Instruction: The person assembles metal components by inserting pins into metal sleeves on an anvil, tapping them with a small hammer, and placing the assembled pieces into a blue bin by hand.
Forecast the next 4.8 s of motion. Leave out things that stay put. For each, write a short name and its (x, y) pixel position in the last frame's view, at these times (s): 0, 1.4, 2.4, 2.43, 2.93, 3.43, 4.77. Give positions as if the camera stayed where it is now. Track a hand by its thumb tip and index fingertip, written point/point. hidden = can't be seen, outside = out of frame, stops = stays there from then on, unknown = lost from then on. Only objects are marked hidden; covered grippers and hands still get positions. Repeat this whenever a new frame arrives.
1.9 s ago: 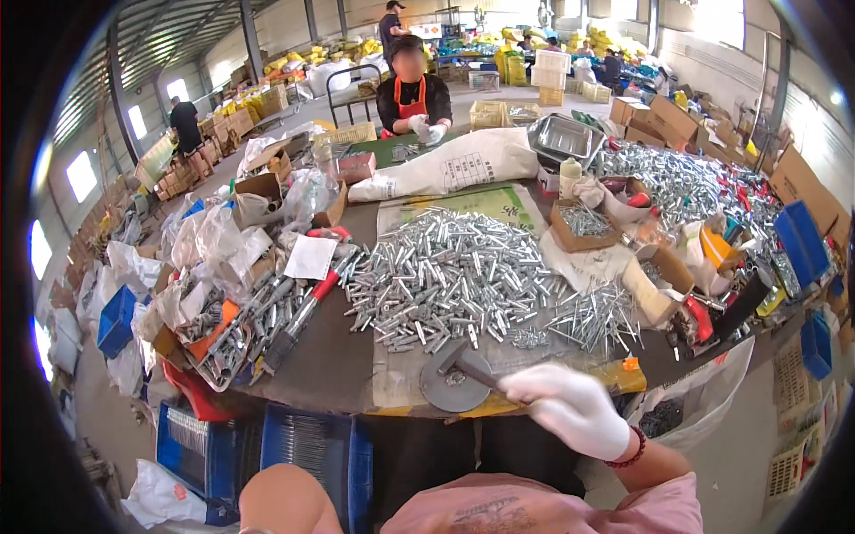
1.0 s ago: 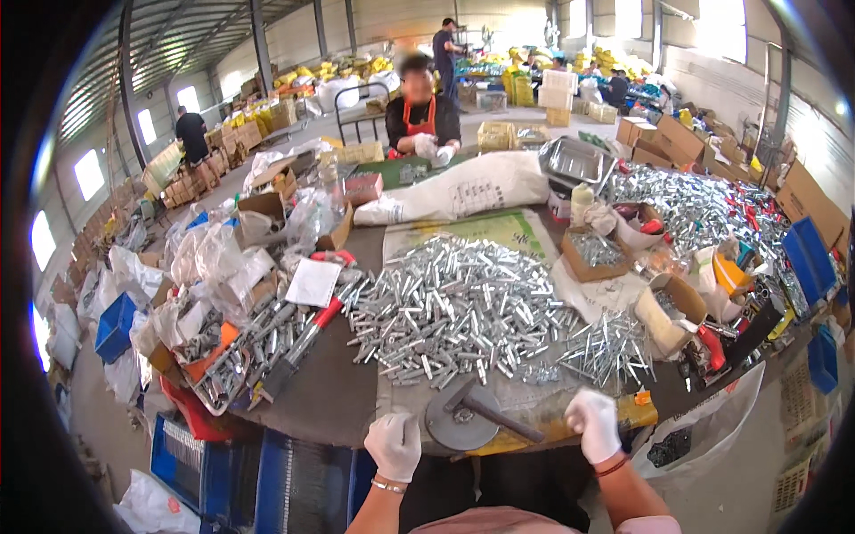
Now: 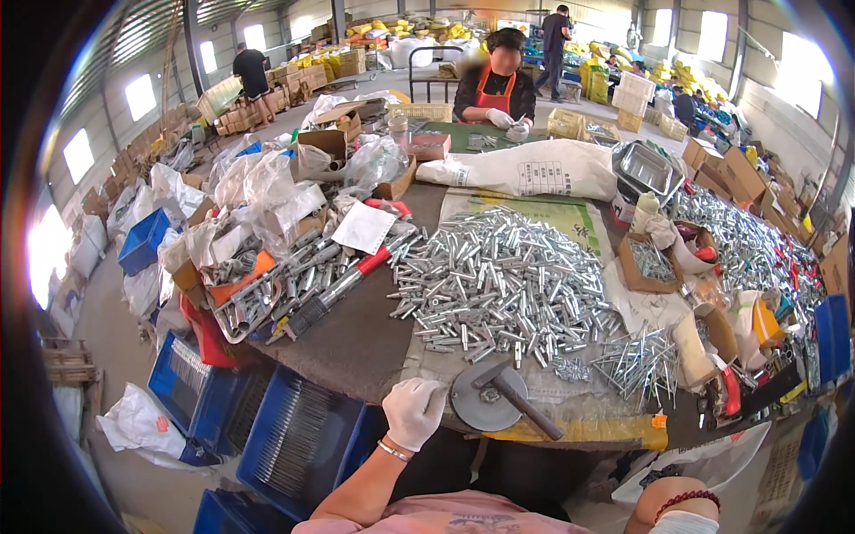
metal sleeve: hidden (431, 352) (454, 389) (455, 391) (468, 411) stops
left hand: (443, 389)/(440, 390) (439, 359)/(437, 352) (467, 420)/(468, 413) stops

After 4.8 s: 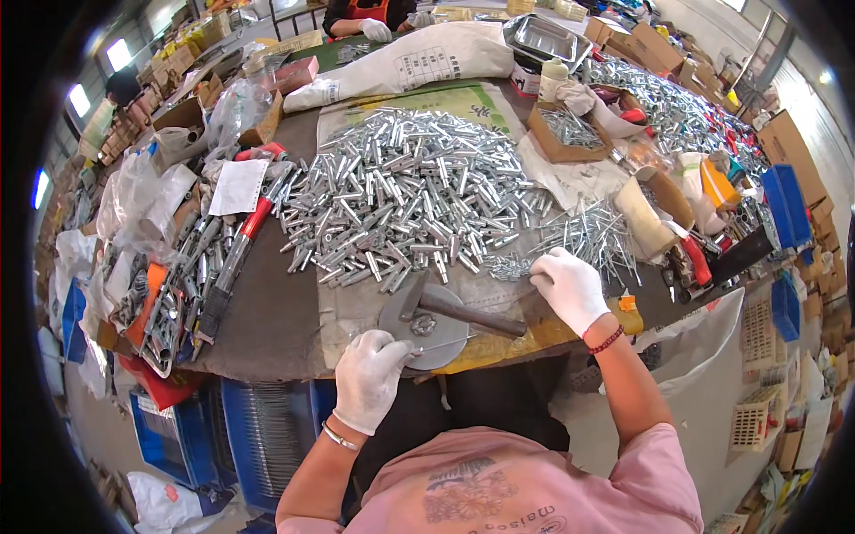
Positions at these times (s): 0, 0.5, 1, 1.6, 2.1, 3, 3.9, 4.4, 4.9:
metal sleeve: (413, 351) (418, 350) (418, 350) (419, 349) (420, 349) (419, 355) (397, 360) (265, 396) hidden
thin metal pin: (448, 343) (450, 340) (427, 350) (427, 349) (447, 342) (449, 350) hidden hidden hidden
left hand: (407, 359)/(409, 351) (407, 355)/(410, 348) (408, 358)/(409, 351) (409, 357)/(409, 350) (413, 356)/(414, 348) (408, 360)/(409, 349) (407, 379)/(378, 346) (274, 400)/(266, 394) (254, 389)/(251, 388)
right hand: (537, 276)/(539, 276) (540, 273)/(542, 275) (436, 348)/(431, 345) (439, 349)/(433, 347) (478, 316)/(470, 291) (477, 337)/(461, 310) (435, 413)/(426, 395) (464, 361)/(444, 334) (465, 368)/(446, 341)

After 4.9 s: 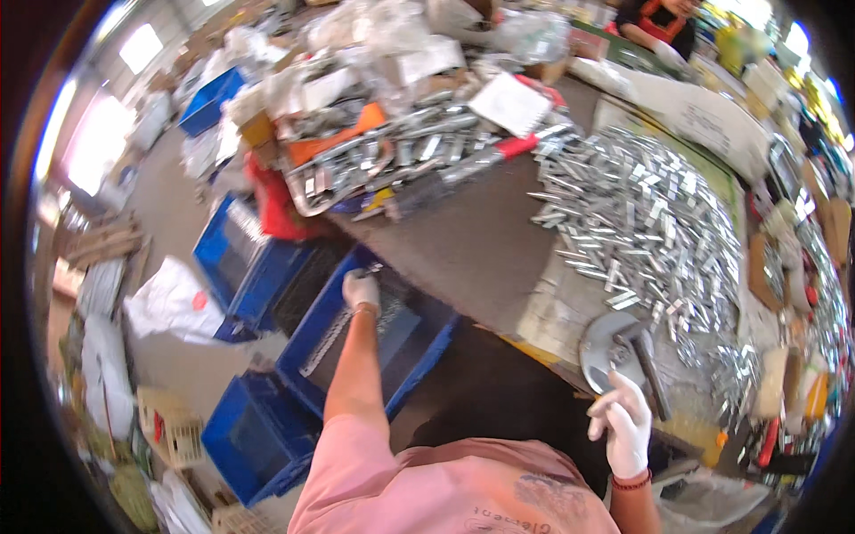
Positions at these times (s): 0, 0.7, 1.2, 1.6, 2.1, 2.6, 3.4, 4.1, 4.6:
metal sleeve: hidden (619, 291) (592, 282) (581, 332) (587, 364) (590, 369) stops
thin metal pin: hidden hidden hidden (731, 404) (680, 395) (601, 377) (606, 378) (603, 378) (597, 377)
left hand: (367, 274)/(364, 271) (613, 302)/(617, 291) (589, 303)/(592, 284) (571, 329)/(579, 320) (582, 368)/(584, 362) stops
right hand: (611, 408)/(610, 375) (577, 421)/(563, 418) (634, 438)/(623, 431) (724, 412)/(732, 403) (721, 386)/(723, 379) (612, 386)/(613, 385) (618, 378)/(616, 370) (616, 372)/(618, 370) (607, 377)/(607, 376)

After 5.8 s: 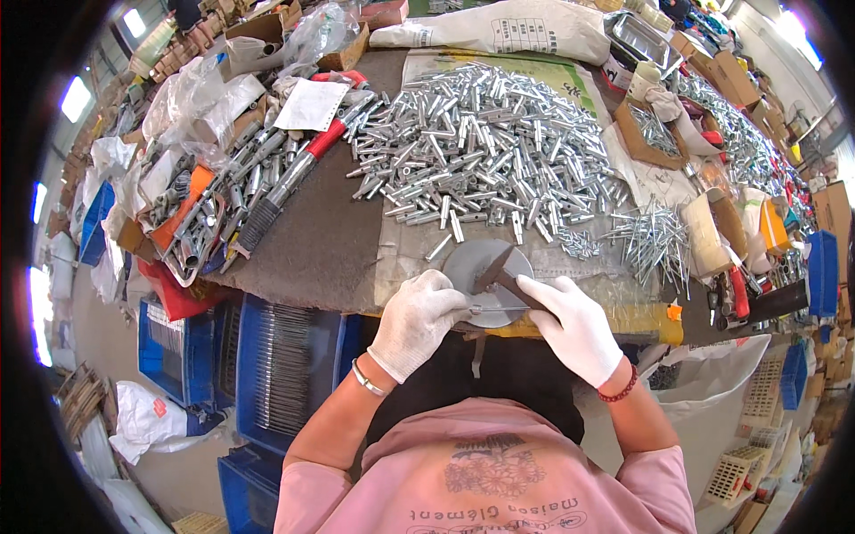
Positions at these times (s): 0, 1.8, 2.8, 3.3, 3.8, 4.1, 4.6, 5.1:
metal sleeve: (438, 247) (438, 247) (439, 243) (453, 294) (471, 302) stops
thin metal pin: hidden hidden hidden (619, 262) (501, 310) (498, 310) (494, 308) (490, 306)
left hand: (462, 315)/(463, 307) (273, 323)/(272, 323) (425, 254)/(431, 234) (450, 305)/(453, 293) (466, 309)/(465, 300) stops
right hand: (534, 317)/(524, 282) (527, 329)/(511, 300) (616, 265)/(614, 261) (629, 269)/(625, 267) (527, 313)/(523, 305) (530, 323)/(525, 317) (529, 320)/(518, 310) (525, 316)/(512, 308)

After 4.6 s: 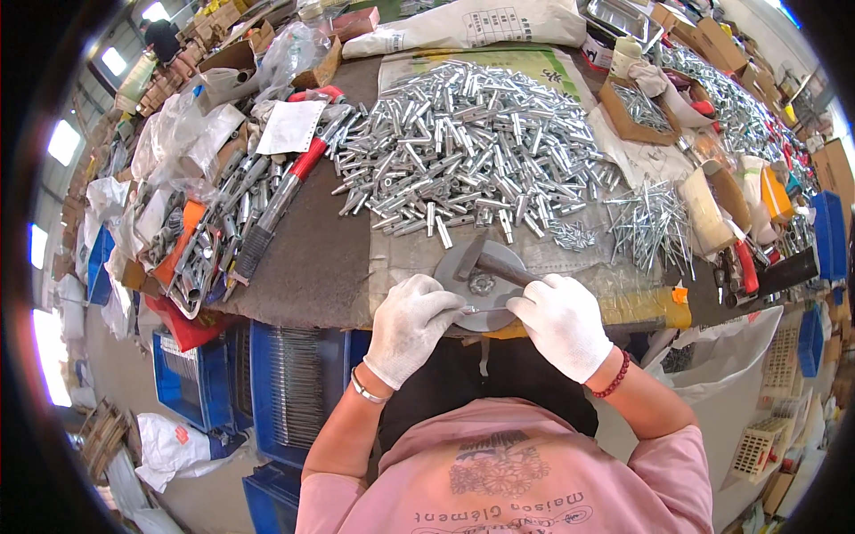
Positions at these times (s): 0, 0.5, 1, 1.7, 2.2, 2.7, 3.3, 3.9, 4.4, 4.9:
right hand: (528, 318)/(515, 309) (523, 315)/(509, 307) (598, 260)/(595, 255) (581, 258)/(581, 258) (472, 298)/(453, 278) (471, 303)/(452, 285) (489, 305)/(474, 266) (551, 278)/(552, 263) (528, 235)/(521, 228) (524, 289)/(518, 267)

